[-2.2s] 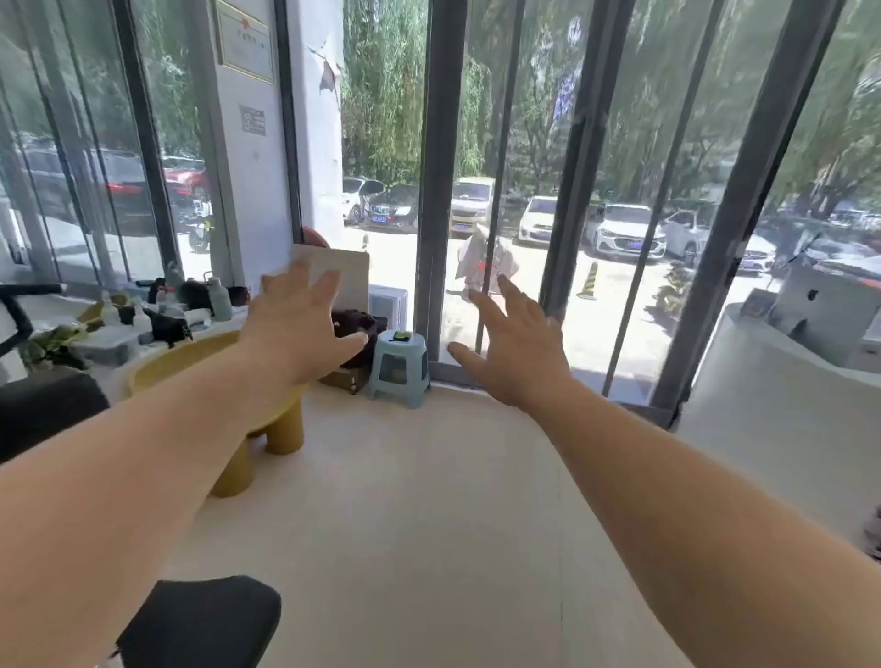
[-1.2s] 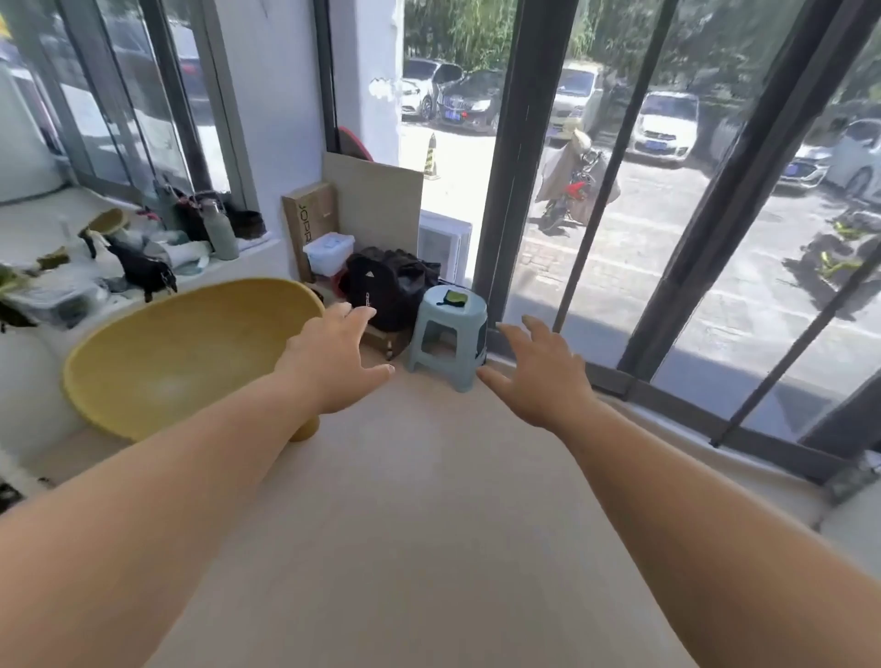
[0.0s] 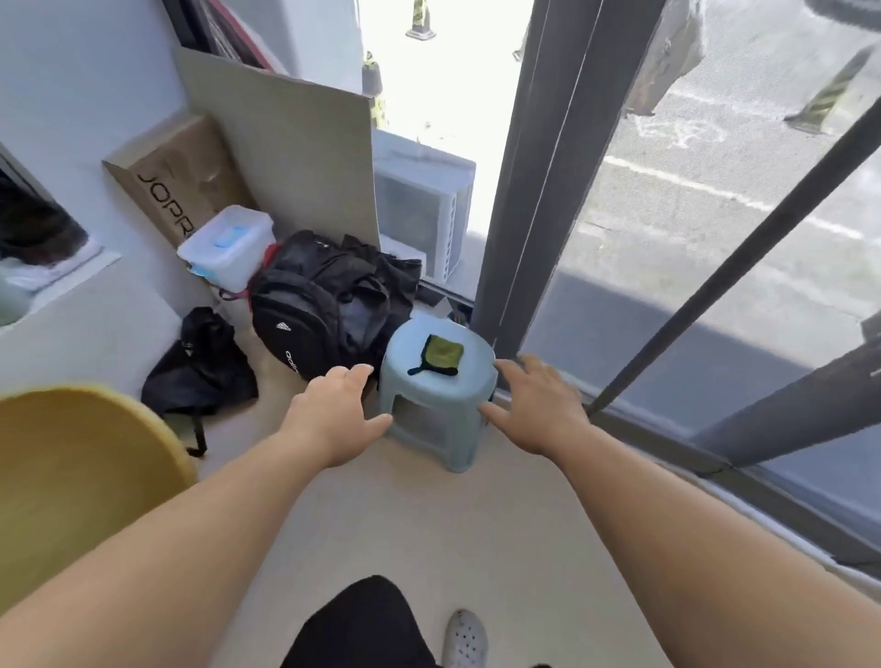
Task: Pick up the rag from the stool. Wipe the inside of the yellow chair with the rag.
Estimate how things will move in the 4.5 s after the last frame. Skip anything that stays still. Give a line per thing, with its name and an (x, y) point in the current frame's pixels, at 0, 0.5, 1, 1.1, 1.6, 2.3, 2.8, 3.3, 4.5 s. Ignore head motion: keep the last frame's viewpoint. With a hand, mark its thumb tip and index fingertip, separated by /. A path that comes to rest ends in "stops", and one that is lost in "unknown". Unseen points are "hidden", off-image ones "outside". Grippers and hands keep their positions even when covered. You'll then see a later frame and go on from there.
green rag with black trim: (442, 354) (442, 354) (439, 350) (439, 354) (427, 305) (300, 449) outside outside outside
left hand: (388, 411)/(366, 365) (402, 319)/(394, 308) (427, 351)/(419, 355) (427, 356)/(421, 360) (419, 318)/(417, 323) (231, 460)/(232, 465) outside outside outside
right hand: (479, 401)/(496, 359) (461, 320)/(468, 305) (459, 351)/(446, 340) (461, 358)/(449, 346) (455, 321)/(438, 305) (284, 444)/(281, 433) outside outside outside

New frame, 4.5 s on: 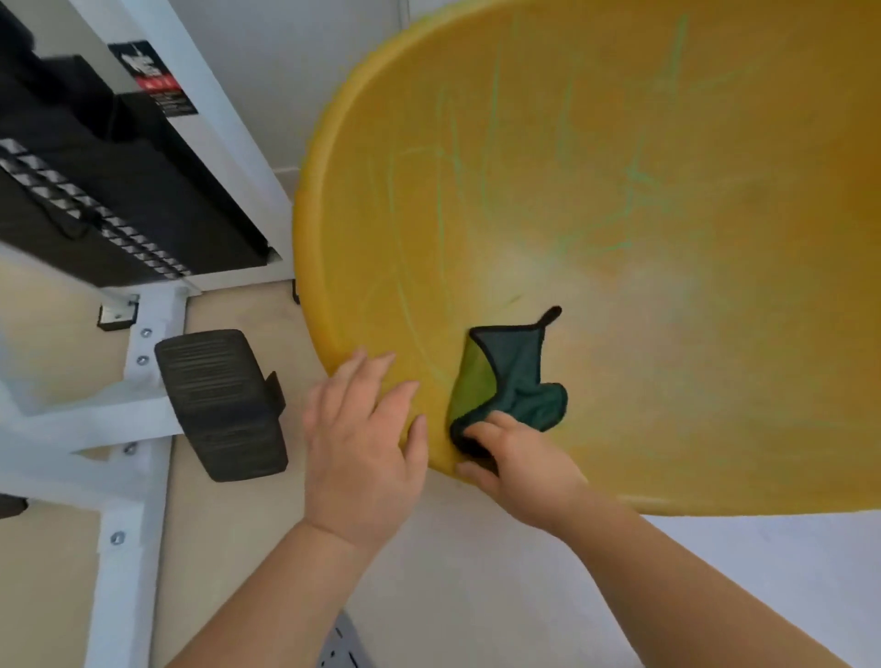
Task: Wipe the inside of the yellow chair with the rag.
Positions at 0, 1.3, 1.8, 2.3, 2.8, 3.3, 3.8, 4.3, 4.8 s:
green rag with black trim: (507, 386) (499, 381) (538, 325) (521, 391) (516, 409) (530, 302) (519, 382) (481, 392) (495, 298)
left hand: (417, 419)/(411, 397) (434, 438)/(411, 388) (433, 435)/(418, 395) (433, 432)/(418, 394) (439, 434)/(423, 392) (435, 429)/(423, 390) (429, 420)/(408, 364) (428, 416)/(344, 324) (409, 397)/(343, 322)
right hand: (463, 455)/(458, 431) (447, 416)/(447, 366) (478, 348)/(495, 293) (473, 421)/(482, 351) (480, 458)/(478, 390) (469, 310)/(497, 258) (478, 422)/(488, 344) (453, 438)/(446, 372) (439, 323)/(463, 253)

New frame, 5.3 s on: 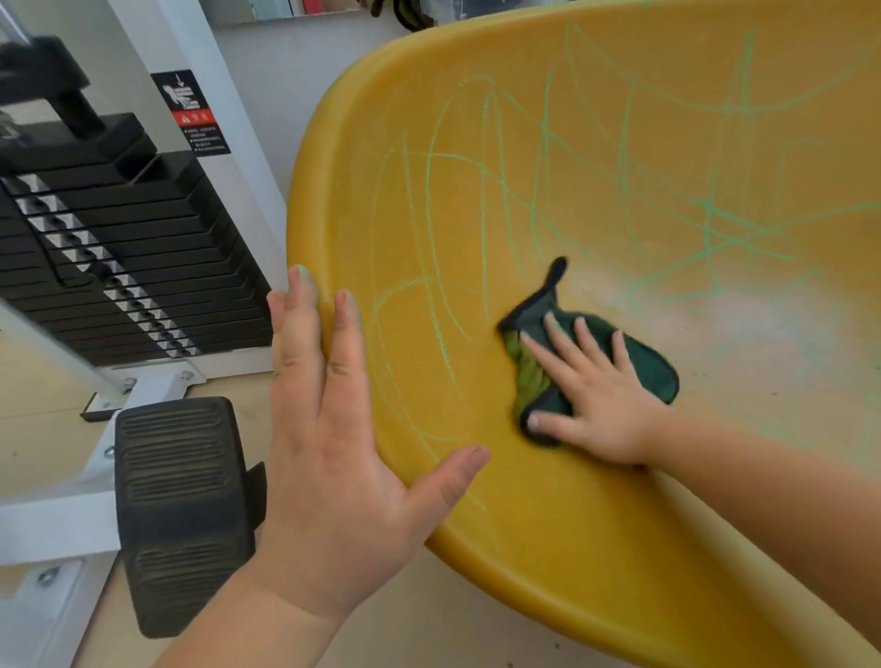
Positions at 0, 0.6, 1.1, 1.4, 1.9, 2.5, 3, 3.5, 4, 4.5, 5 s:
green rag with black trim: (578, 369) (561, 407) (495, 422) (623, 331) (577, 435) (547, 472) (579, 409) (569, 429) (600, 500) (632, 493) (595, 444)
left hand: (485, 423)/(346, 284) (476, 450)/(352, 284) (424, 452)/(339, 285) (456, 425)/(331, 284) (484, 447)/(334, 288) (464, 416)/(333, 296) (460, 416)/(316, 277) (425, 291)/(290, 163) (482, 349)/(292, 205) (572, 363)/(331, 189) (490, 396)/(326, 220)
right hand: (527, 417)/(522, 332) (527, 473)/(505, 376) (440, 500)/(436, 379) (538, 328)/(584, 287) (535, 489)/(514, 398) (498, 537)/(485, 429) (505, 439)/(525, 361) (505, 487)/(495, 390) (508, 572)/(507, 405) (560, 551)/(535, 390) (526, 457)/(525, 363)

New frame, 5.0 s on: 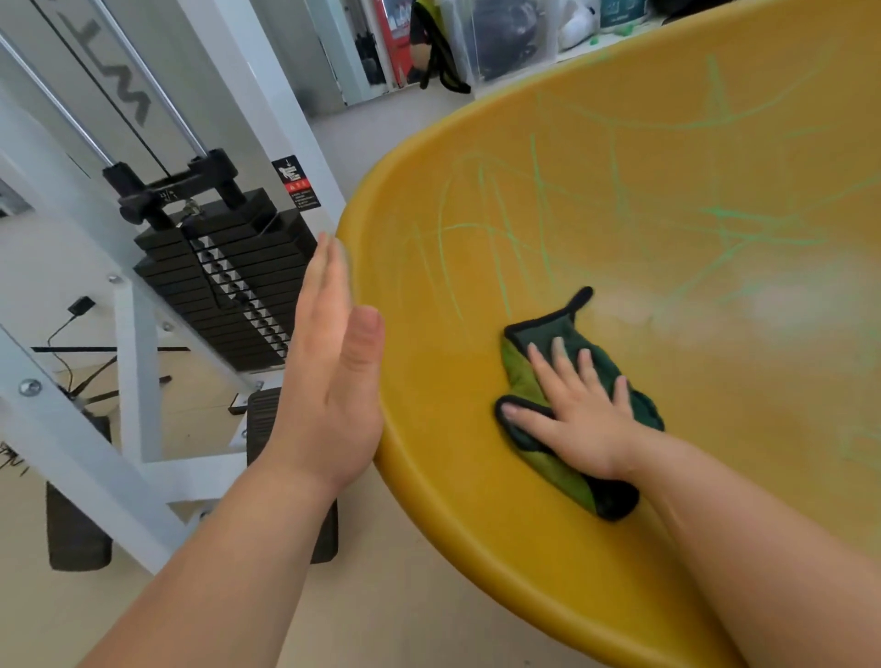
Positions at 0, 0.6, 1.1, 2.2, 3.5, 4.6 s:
green rag with black trim: (571, 402) (598, 410) (476, 408) (639, 392) (493, 326) (543, 287)
left hand: (369, 299)/(336, 238) (390, 315)/(334, 245) (388, 326)/(335, 251) (462, 343)/(353, 231) (469, 334)/(362, 176) (467, 332)/(365, 182)
right hand: (501, 403)/(523, 343) (529, 408)/(549, 351) (407, 409)/(423, 344) (583, 394)/(608, 341) (451, 307)/(452, 265) (505, 267)/(516, 233)

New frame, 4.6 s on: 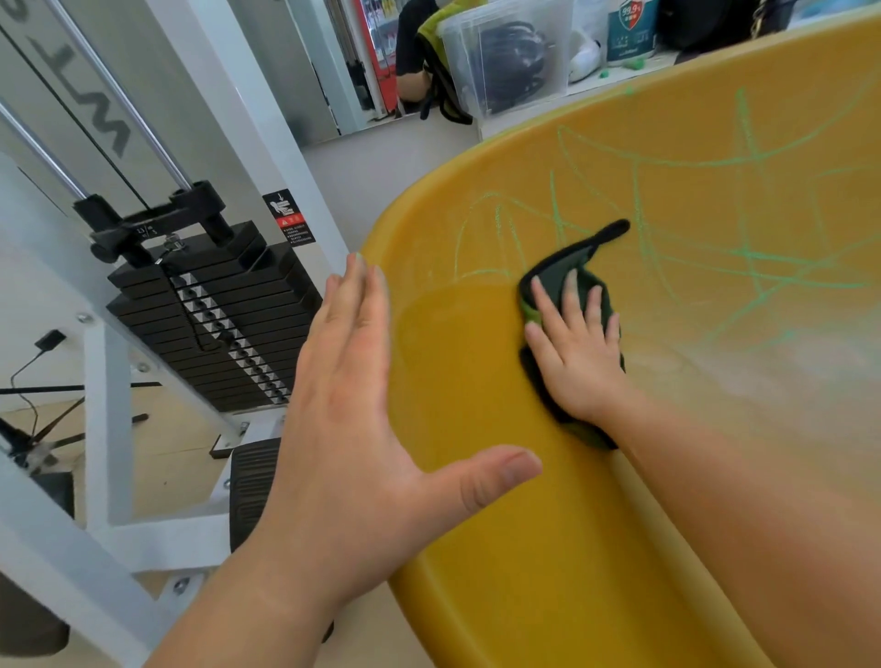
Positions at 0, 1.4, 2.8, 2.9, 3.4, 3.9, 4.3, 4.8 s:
green rag with black trim: (570, 337) (419, 366) (679, 628) outside outside outside outside outside
left hand: (552, 473)/(387, 242) (476, 454)/(329, 235) (638, 493)/(558, 361) (693, 531)/(611, 388) (776, 667)/(694, 502) outside/(657, 531) outside/(652, 540) outside/(615, 518)
right hand: (527, 316)/(537, 276) (383, 366)/(377, 294) outside/(564, 582) outside/(656, 638) outside outside outside outside/(741, 666)

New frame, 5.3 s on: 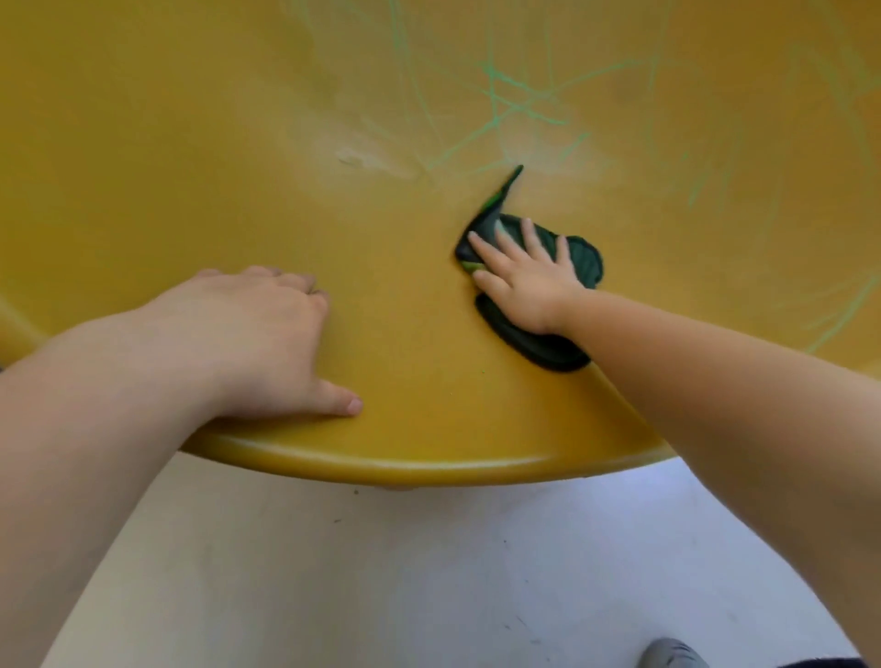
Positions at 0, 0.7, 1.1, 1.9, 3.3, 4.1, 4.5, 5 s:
green rag with black trim: (531, 280) (563, 318) (580, 412) (622, 381) (440, 301) (421, 269) (572, 385) (466, 361)
left hand: (370, 400)/(329, 298) (397, 404)/(360, 321) (411, 399)/(388, 316) (461, 374)/(432, 297) (364, 344)/(314, 282) (312, 344)/(257, 268) (360, 378)/(318, 302) (360, 357)/(314, 300)
right hand: (474, 271)/(471, 239) (505, 312)/(498, 276) (563, 441)/(518, 388) (589, 391)/(552, 352) (395, 310)/(374, 265) (370, 261)/(360, 218) (549, 389)/(508, 358) (412, 363)/(397, 312)

